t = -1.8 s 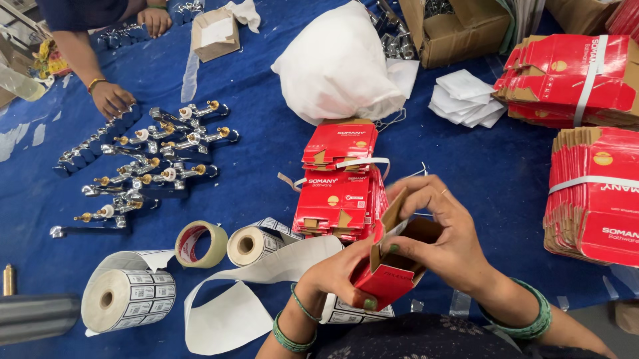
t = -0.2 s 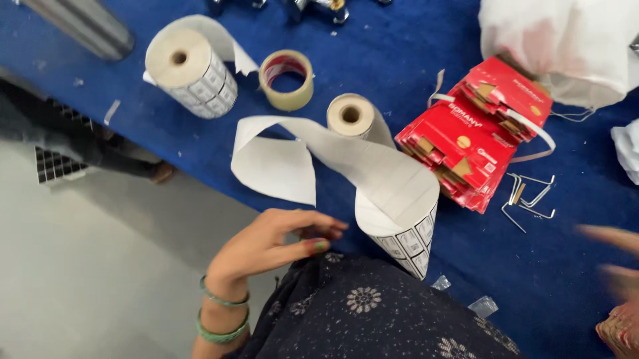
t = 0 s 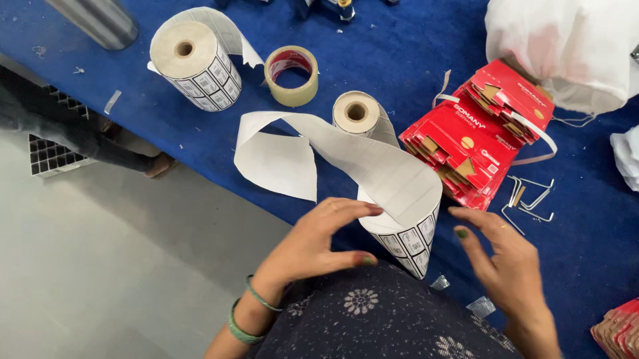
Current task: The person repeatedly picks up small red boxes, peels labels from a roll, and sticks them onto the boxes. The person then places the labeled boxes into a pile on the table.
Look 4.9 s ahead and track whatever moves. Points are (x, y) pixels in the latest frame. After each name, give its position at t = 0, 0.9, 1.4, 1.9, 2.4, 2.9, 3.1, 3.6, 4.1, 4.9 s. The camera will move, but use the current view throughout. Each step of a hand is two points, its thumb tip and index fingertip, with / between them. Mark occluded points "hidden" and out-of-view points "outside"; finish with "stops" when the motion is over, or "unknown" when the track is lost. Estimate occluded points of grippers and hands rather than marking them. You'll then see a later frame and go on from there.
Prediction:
strip of barcode labels unrolled from a small roll: (389, 184) (348, 204) (395, 180) (398, 181) (396, 165) (400, 161) (408, 157) (429, 169) (424, 159) (415, 154)
white barcode label: hidden hidden (431, 185) (434, 216) (422, 227) (434, 182) (422, 200) (585, 170) (501, 199) (489, 247)
white barcode label: hidden hidden (385, 199) (392, 220) (387, 196) (414, 205) (413, 221) (566, 129) (564, 144) (559, 171)
white barcode label: hidden hidden hidden hidden hidden hidden hidden (467, 212) (458, 201) (541, 187)
white barcode label: hidden hidden hidden hidden hidden hidden hidden (421, 220) (414, 207) (424, 205)
left hand: (371, 263)/(378, 215) (336, 189)/(353, 183) (390, 231)/(403, 207) (398, 196)/(412, 183) (385, 165)/(404, 160) (411, 178)/(432, 182) (414, 166)/(434, 177) (420, 163)/(442, 168) (419, 179)/(435, 175) (428, 164)/(444, 165)
right hand: (465, 230)/(463, 212) (395, 276)/(385, 254) (443, 223)/(459, 194) (445, 219)/(458, 196) (441, 245)/(445, 237) (435, 211)/(448, 203) (437, 225)/(441, 218) (480, 212)/(596, 189) (466, 212)/(523, 210) (446, 240)/(502, 246)

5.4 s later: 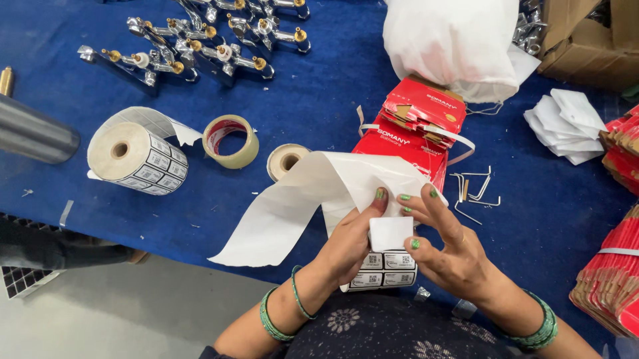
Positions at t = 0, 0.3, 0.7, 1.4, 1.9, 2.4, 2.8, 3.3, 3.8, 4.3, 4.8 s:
strip of barcode labels unrolled from a small roll: (359, 184) (360, 184) (269, 215) (259, 201) stops
strapped bundle of flat red boxes: (414, 130) (414, 130) (414, 130) (414, 130) (398, 165) (383, 173) (382, 176) (386, 167) stops
small red box: hidden hidden hidden hidden (412, 114) (428, 148) (453, 155) (513, 250) (437, 282) (387, 280) (358, 224)
white barcode label: (390, 233) (373, 258) (625, 252) (599, 192) (594, 189) (604, 190) outside outside (638, 284) (588, 185) outside
white barcode label: (415, 195) (386, 206) (636, 168) (562, 206) (567, 202) (591, 199) (612, 196) outside outside (549, 167) outside
white barcode label: (487, 200) (498, 205) (512, 211) (540, 197) (540, 198) (544, 197) (588, 184) outside (549, 179) (527, 169) (526, 169)
white barcode label: (382, 230) (380, 232) (474, 229) (523, 213) (523, 213) (524, 211) (551, 198) (552, 175) (458, 216) (474, 267) (448, 220)
left hand: (376, 195)/(402, 203) (369, 194)/(392, 196) (173, 173)/(177, 188) (430, 95)/(395, 57) (424, 139)/(409, 79) (435, 191)/(433, 119) (452, 206)/(477, 114) (489, 293)/(493, 174) (375, 268)/(430, 290) (349, 309)/(425, 250) (315, 252)/(397, 202)
right hand: (405, 239)/(403, 237) (394, 254)/(391, 266) (494, 269)/(527, 240) (515, 232)/(580, 222) (517, 232)/(581, 217) (529, 229)/(593, 218) (539, 221)/(623, 208) (559, 243)/outside (494, 281)/outside (405, 269)/(500, 300) (477, 261)/outside

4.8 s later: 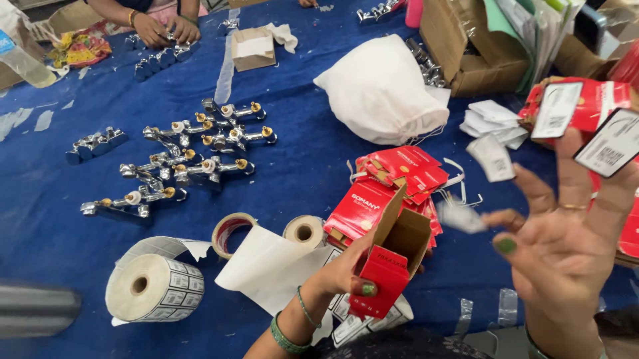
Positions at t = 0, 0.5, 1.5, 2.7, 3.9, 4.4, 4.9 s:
strapped bundle of flat red boxes: (384, 194) (384, 194) (384, 194) (384, 194) (395, 207) (391, 210) (388, 212)
small red box: (391, 254) (396, 269) (405, 273) (406, 291) hidden hidden hidden
white barcode label: (611, 143) (484, 141) (465, 172) (445, 136) hidden (467, 141) (570, 132)
white barcode label: (556, 110) (446, 122) (453, 126) hidden hidden (456, 156) (545, 139)
white barcode label: (491, 158) (410, 175) (413, 160) (421, 166) hidden hidden hidden
white barcode label: (460, 216) (416, 245) hidden (402, 290) hidden hidden hidden
left hand: (371, 290)/(410, 225) (376, 299)/(412, 230) (381, 308)/(417, 242) (361, 323)/(415, 279) (386, 212)/(370, 168) (407, 223)/(401, 167) (390, 155)/(401, 134)
right hand: (498, 237)/(614, 164) (444, 241)/(497, 145) (420, 247)/(471, 175) (428, 269)/(426, 201) (534, 170)/(560, 144) (447, 193)/(466, 166) (517, 182)/(551, 165)

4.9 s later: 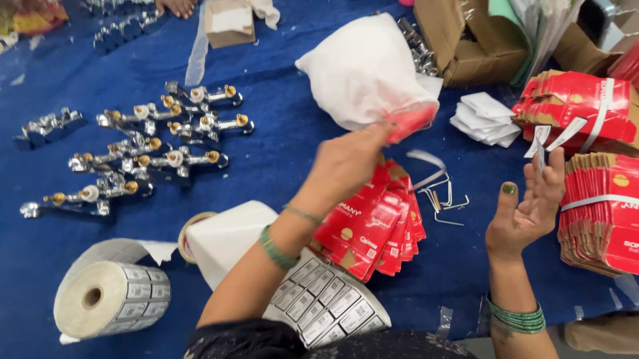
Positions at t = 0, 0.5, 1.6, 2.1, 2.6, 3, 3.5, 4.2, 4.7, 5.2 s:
small red box: (404, 122) (485, 227) (456, 212) (454, 229) (482, 218) (513, 304) (568, 329) (507, 293) (503, 291) (528, 307)
small red box: hidden (441, 205) hidden hidden (543, 265) stops
small red box: hidden (412, 220) hidden hidden hidden (450, 266) stops
white barcode label: (567, 133) (634, 158) hidden hidden hidden (561, 191) (601, 150) (596, 176) outside (583, 174)
white barcode label: (539, 140) (616, 185) hidden hidden hidden (554, 154) (587, 214) (541, 185) (570, 195) (527, 197)
white barcode label: hidden (587, 166) hidden hidden hidden (513, 187) (545, 197) (557, 272) (528, 286) (564, 293)
left hand: (374, 150)/(386, 127) (409, 239)/(419, 225) (463, 232)/(453, 212) (482, 258)/(449, 205) (489, 267)/(476, 206) (468, 320)/(542, 285) outside/(543, 285) outside/(506, 251) outside/(496, 251) outside/(502, 256)
right hand: (506, 184)/(543, 167) (578, 231)/(615, 201) unknown

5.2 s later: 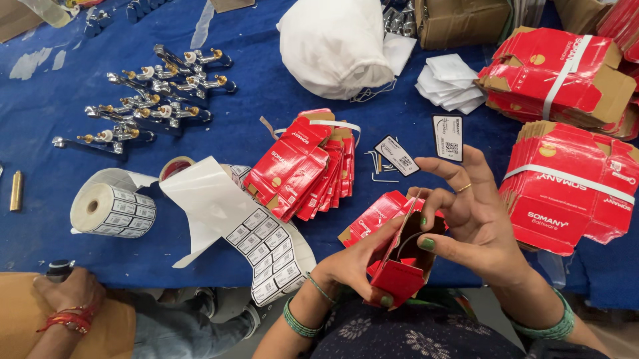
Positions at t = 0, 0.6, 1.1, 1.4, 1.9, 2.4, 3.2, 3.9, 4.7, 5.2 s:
small red box: (401, 257) (403, 253) (406, 255) (407, 256) outside hidden hidden hidden hidden hidden
small red box: (419, 223) (419, 223) (419, 223) (419, 223) (419, 223) (412, 231) (413, 220) (408, 269) (402, 264) (404, 272)
white barcode label: (448, 138) (451, 142) (448, 141) (467, 127) hidden hidden (560, 155) (409, 156) (463, 151) (458, 153)
white barcode label: (396, 156) (404, 145) (408, 141) (414, 137) hidden hidden (511, 143) (469, 190) (423, 243) (414, 241)
white barcode label: (409, 242) (404, 230) (400, 230) (404, 234) outside hidden hidden hidden hidden hidden
left hand: (384, 304)/(416, 217) (386, 302)/(419, 212) (382, 306)/(420, 230) (382, 304)/(425, 256) (363, 247)/(367, 209) (406, 264)/(375, 211) (410, 261)/(388, 197) (373, 290)/(437, 259) (370, 300)/(419, 229) (381, 306)/(414, 230)
right hand: (425, 242)/(460, 143) (412, 236)/(459, 147) (406, 237)/(457, 148) (412, 230)/(473, 139) outside unknown

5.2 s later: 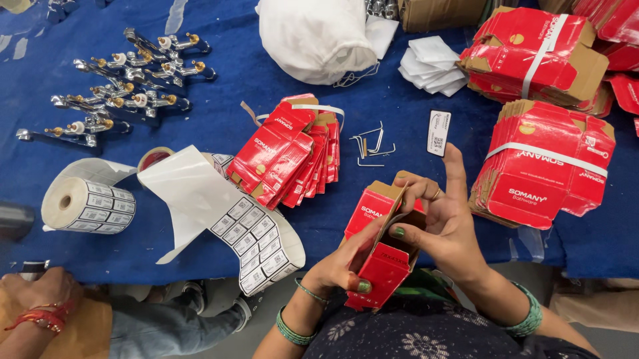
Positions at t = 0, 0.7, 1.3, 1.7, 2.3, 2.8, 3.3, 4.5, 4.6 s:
small red box: (387, 251) (391, 250) (564, 166) hidden hidden hidden hidden hidden hidden
small red box: (369, 211) (369, 211) (369, 211) (386, 226) (402, 214) (400, 199) (415, 214) (384, 217) (384, 218)
white barcode label: (438, 133) (440, 141) outside outside (475, 166) (462, 154) (472, 135) (399, 194) (395, 197)
white barcode label: (397, 221) (389, 231) (611, 150) hidden hidden hidden hidden hidden hidden
left hand: (366, 286)/(398, 212) (370, 301)/(399, 236) (337, 237)/(352, 210) (377, 239)/(364, 210) (414, 253)/(382, 193) (402, 242)/(374, 188) (401, 262)/(379, 188) (388, 273)/(384, 201) (387, 274)/(383, 201)
right hand: (395, 231)/(443, 144) (398, 216)/(447, 152) outside outside (440, 218)/(484, 173) (425, 214)/(470, 165) (448, 197)/(474, 145) (400, 204)/(410, 188) (395, 204)/(406, 189)

